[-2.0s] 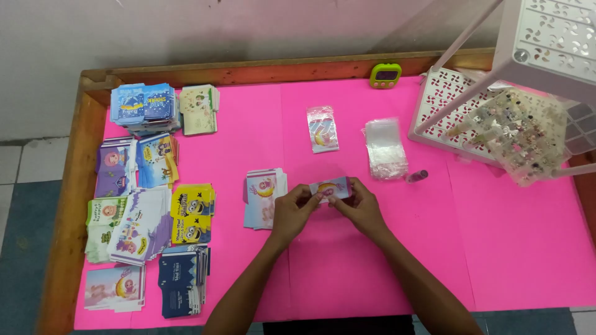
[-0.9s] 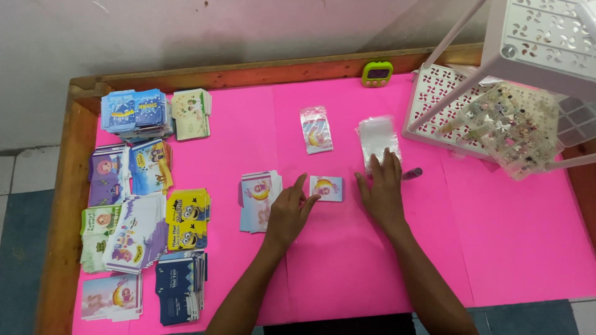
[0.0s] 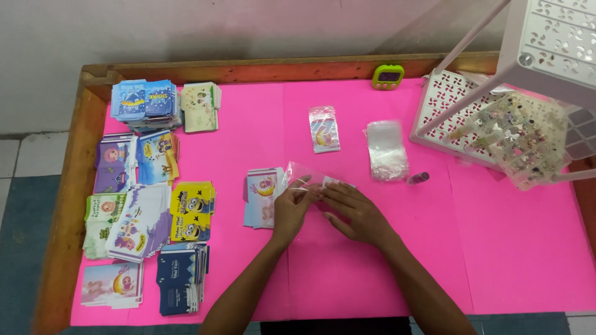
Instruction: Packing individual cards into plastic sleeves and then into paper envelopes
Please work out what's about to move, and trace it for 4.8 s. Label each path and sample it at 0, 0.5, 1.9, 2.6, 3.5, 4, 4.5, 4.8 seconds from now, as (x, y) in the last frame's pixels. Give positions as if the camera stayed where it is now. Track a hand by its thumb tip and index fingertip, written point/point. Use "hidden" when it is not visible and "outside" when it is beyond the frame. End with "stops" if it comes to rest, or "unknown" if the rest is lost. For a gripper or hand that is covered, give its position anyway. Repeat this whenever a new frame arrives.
folded envelope with moon cartoon: (335, 184) (333, 192) (333, 197) (325, 186) (328, 183) (331, 181) stops
clear plastic sleeve: (309, 180) (307, 177) (306, 182) (306, 181) (319, 181) (333, 182) (338, 183) (341, 185)
left hand: (314, 186)/(308, 175) (305, 184)/(305, 175) (314, 186)/(315, 176) (312, 185)/(311, 173) (329, 193)/(316, 179) (324, 192)/(318, 184) (321, 192)/(318, 186) (318, 189)/(315, 186)
right hand: (322, 212)/(318, 197) (334, 203)/(337, 180) (334, 201)/(340, 190) (340, 195)/(342, 186) (343, 192)/(345, 185) (344, 190)/(353, 195) (342, 192)/(348, 188) (342, 191)/(350, 187)

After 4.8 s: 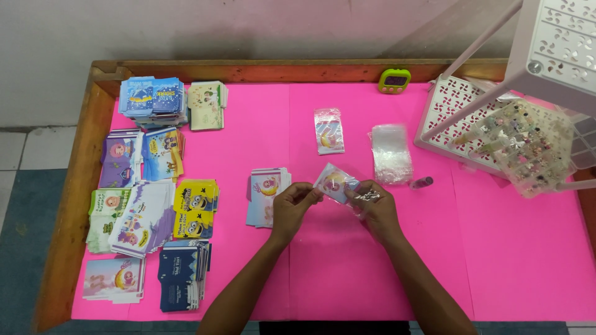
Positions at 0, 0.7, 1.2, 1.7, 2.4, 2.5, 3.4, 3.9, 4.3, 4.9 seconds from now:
folded envelope with moon cartoon: (336, 184) (335, 185) (336, 185) (335, 187) (333, 191) (334, 191) (335, 185) (341, 192) (339, 190) (348, 203)
clear plastic sleeve: (344, 188) (343, 189) (343, 189) (343, 191) (341, 193) (342, 192) (335, 179) (343, 187) (340, 184) (350, 196)
left hand: (321, 191)/(318, 188) (321, 191)/(316, 184) (317, 190)/(316, 188) (317, 188)/(316, 184) (318, 188)/(318, 184) (319, 188)/(318, 184) (327, 196)/(326, 192) (331, 199)/(330, 196) (330, 199)/(332, 194) (338, 214)/(337, 212)
right hand: (345, 194)/(353, 190) (345, 195)/(352, 188) (344, 196)/(350, 190) (342, 198)/(349, 190) (344, 198)/(351, 193) (342, 196)/(350, 192) (340, 195)/(341, 198) (333, 207)/(336, 196) (337, 203)/(341, 194) (330, 212)/(332, 203)

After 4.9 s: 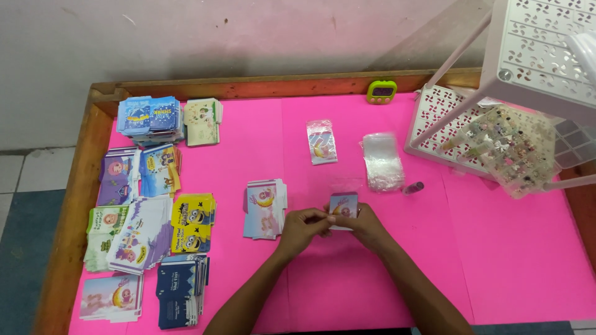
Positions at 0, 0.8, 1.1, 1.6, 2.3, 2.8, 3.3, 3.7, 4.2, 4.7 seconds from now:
folded envelope with moon cartoon: (343, 210) (349, 221) (336, 200) (329, 197) (327, 190) (332, 171) (318, 148) stops
clear plastic sleeve: (344, 204) (350, 212) (335, 191) (328, 191) (327, 185) (333, 166) (318, 143) stops
left hand: (333, 221)/(332, 220) (338, 229)/(338, 226) (330, 214)/(329, 211) (321, 208)/(320, 207) (318, 208)/(316, 201) (319, 210)/(314, 201) (332, 236)/(336, 227) (331, 235)/(335, 225) (329, 232)/(326, 233) (329, 237)/(324, 237)
right hand: (326, 220)/(327, 211) (339, 201)/(341, 193) (331, 218)/(334, 213) (332, 213)/(333, 210) (335, 205)/(334, 197) (342, 193)/(347, 182) (328, 164)/(332, 158) (329, 162)/(339, 163) (327, 195)/(331, 200) (327, 210)/(331, 215)

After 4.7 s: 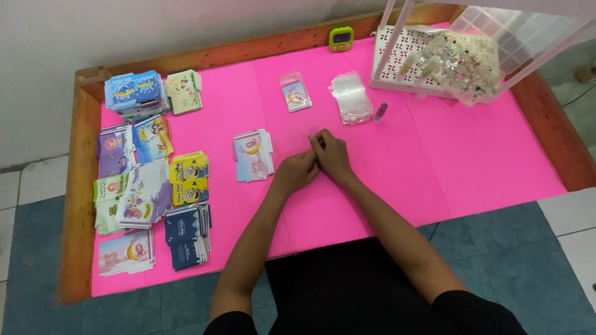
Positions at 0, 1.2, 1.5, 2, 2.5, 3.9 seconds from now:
unfolded envelope with white back: (250, 157) (251, 146) (251, 152) (250, 153) (297, 162) (308, 144)
small purple glue pen: (380, 113) (380, 113) (380, 113) (380, 113) (380, 113) (363, 125)
left hand: (317, 163)/(312, 163) (270, 143)/(253, 141) (266, 146)/(258, 143) (269, 142)/(264, 148) (286, 138)/(286, 139) (307, 155)/(313, 139)
right hand: (310, 136)/(315, 144) (306, 142)/(308, 142) (306, 143)/(308, 142) (306, 145)/(307, 143) (316, 129)/(307, 132) (358, 121)/(361, 111)

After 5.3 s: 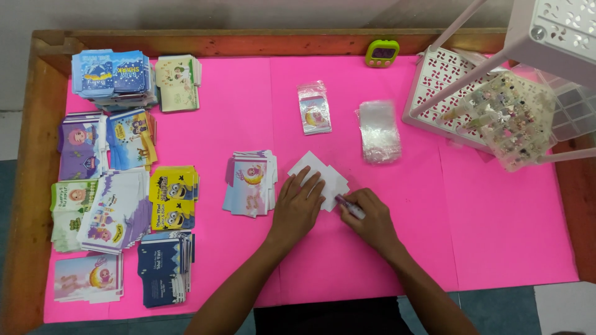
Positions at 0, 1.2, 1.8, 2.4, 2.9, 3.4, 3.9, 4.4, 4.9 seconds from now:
small purple glue pen: (350, 207) (348, 185) (359, 196) (346, 182) (339, 175) (346, 209) (348, 206) (341, 179) (340, 175)
left hand: (322, 196)/(323, 182) (323, 195)/(315, 176) (322, 196)/(313, 173) (322, 195)/(315, 177) (323, 197)/(320, 181) stops
right hand: (339, 206)/(347, 200) (336, 187)/(345, 179) (347, 198)/(356, 189) (335, 183)/(343, 175) (328, 176)/(335, 170) (339, 207)/(342, 201) (340, 205)/(344, 199) (332, 179)/(339, 172) (329, 175)/(338, 170)

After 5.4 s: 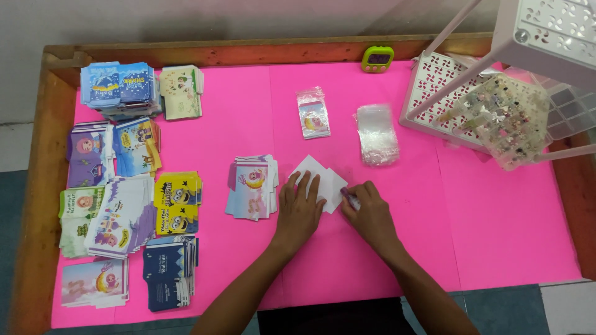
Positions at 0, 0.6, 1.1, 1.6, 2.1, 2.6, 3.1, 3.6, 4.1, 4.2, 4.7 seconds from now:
small purple glue pen: (351, 199) (341, 219) (338, 177) (338, 178) (340, 219) (342, 217) (335, 177) (338, 179) (346, 214) (356, 202) (350, 187)
right hand: (343, 201)/(348, 194) (331, 222)/(335, 215) (327, 177)/(333, 171) (329, 178)/(336, 172) (333, 220)/(338, 214) (332, 219)/(337, 211) (326, 178)/(333, 172) (328, 181)/(335, 174) (337, 217)/(342, 209) (345, 204)/(353, 198) (339, 189)/(346, 182)

